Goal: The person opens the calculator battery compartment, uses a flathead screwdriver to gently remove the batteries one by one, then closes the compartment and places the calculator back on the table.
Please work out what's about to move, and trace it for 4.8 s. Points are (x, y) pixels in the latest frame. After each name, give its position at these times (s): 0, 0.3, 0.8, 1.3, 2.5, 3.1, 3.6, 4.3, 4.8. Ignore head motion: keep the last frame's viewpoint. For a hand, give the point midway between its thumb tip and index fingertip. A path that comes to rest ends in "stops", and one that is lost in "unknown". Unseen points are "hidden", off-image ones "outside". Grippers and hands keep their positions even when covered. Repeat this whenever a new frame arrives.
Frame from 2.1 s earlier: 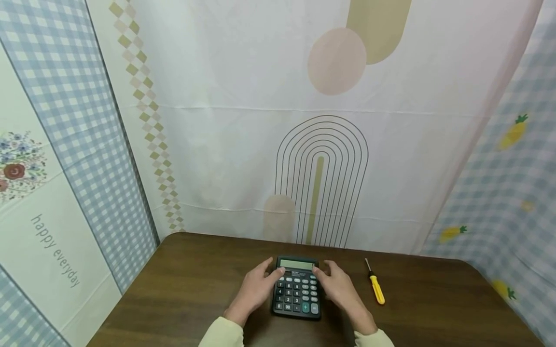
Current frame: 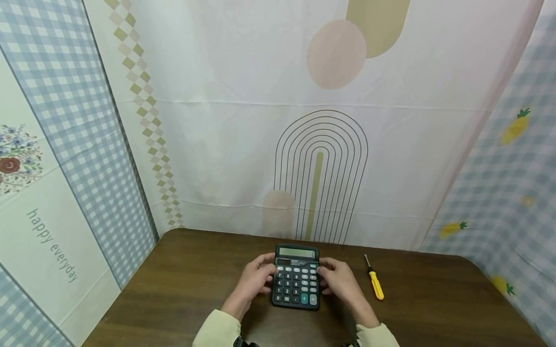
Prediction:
left hand: (277, 260) (277, 259) (278, 257) (276, 252) (274, 248) (274, 251) (282, 258) stops
right hand: (321, 264) (321, 262) (321, 260) (322, 256) (327, 247) (320, 252) (314, 262) stops

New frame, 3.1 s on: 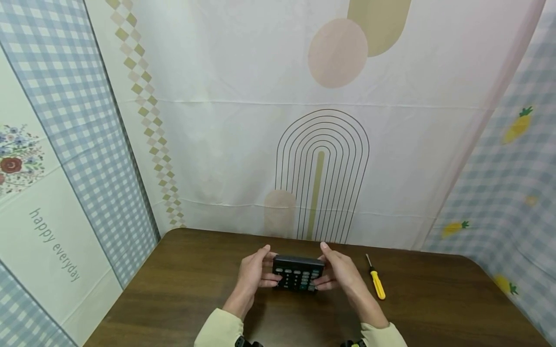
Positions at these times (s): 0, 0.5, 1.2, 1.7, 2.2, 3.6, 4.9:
black calculator: (298, 273) (299, 277) (298, 273) (297, 272) (297, 275) (296, 281) (296, 285)
black battery cover: hidden hidden (297, 271) (297, 272) (297, 277) (296, 283) (297, 287)
left hand: (275, 251) (283, 258) (285, 260) (285, 260) (285, 265) (285, 270) (286, 272)
right hand: (321, 251) (315, 262) (316, 258) (317, 258) (315, 262) (315, 270) (314, 273)

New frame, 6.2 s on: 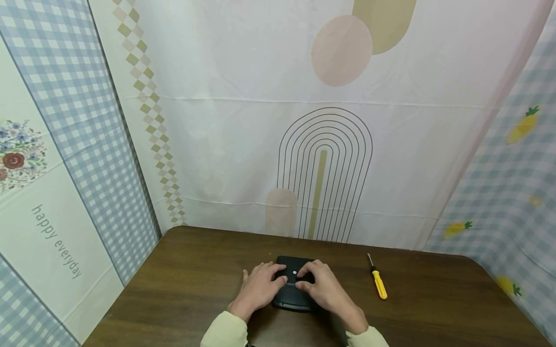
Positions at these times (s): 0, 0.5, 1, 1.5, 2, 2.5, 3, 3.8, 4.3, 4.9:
black battery cover: (294, 286) (294, 286) (294, 285) (297, 281) (305, 275) (317, 273) (325, 277) (335, 285) stops
right hand: (298, 282) (299, 280) (299, 281) (301, 275) (311, 268) (320, 267) (329, 269) (337, 276) stops

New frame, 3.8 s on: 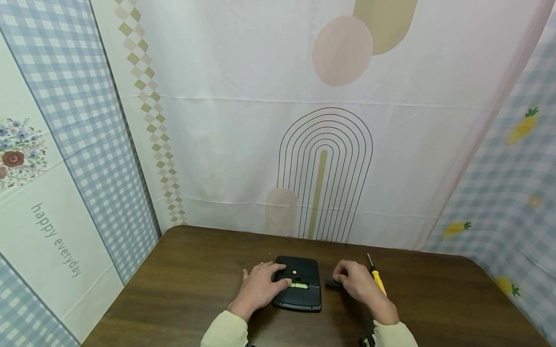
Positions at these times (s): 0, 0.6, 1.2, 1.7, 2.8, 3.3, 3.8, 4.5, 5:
yellow-handled screwdriver: (377, 277) (377, 277) (377, 277) hidden (374, 274) (376, 277) (374, 273) (374, 258) (371, 255)
right hand: (337, 276) (336, 279) (338, 276) (355, 268) (376, 279) (379, 288) (382, 283) (381, 257) (377, 250)

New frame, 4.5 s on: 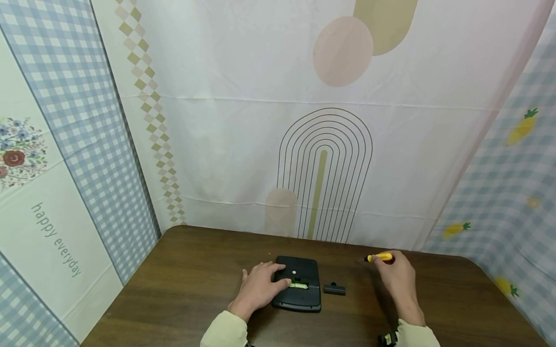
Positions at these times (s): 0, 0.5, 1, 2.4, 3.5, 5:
yellow-handled screwdriver: (374, 258) (370, 255) (366, 255) (326, 258) (328, 261) (331, 260)
right hand: (380, 257) (376, 250) (373, 245) (331, 246) (335, 250) (340, 250)

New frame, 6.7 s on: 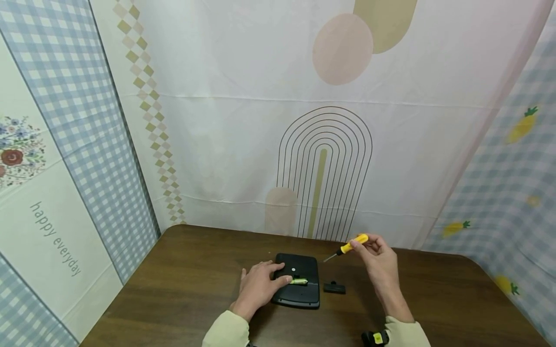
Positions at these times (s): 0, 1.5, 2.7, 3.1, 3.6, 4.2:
yellow-handled screwdriver: (347, 247) (368, 251) (372, 259) (370, 269) (369, 271) (368, 276)
right hand: (357, 238) (376, 245) (379, 259) (375, 272) (375, 279) (374, 285)

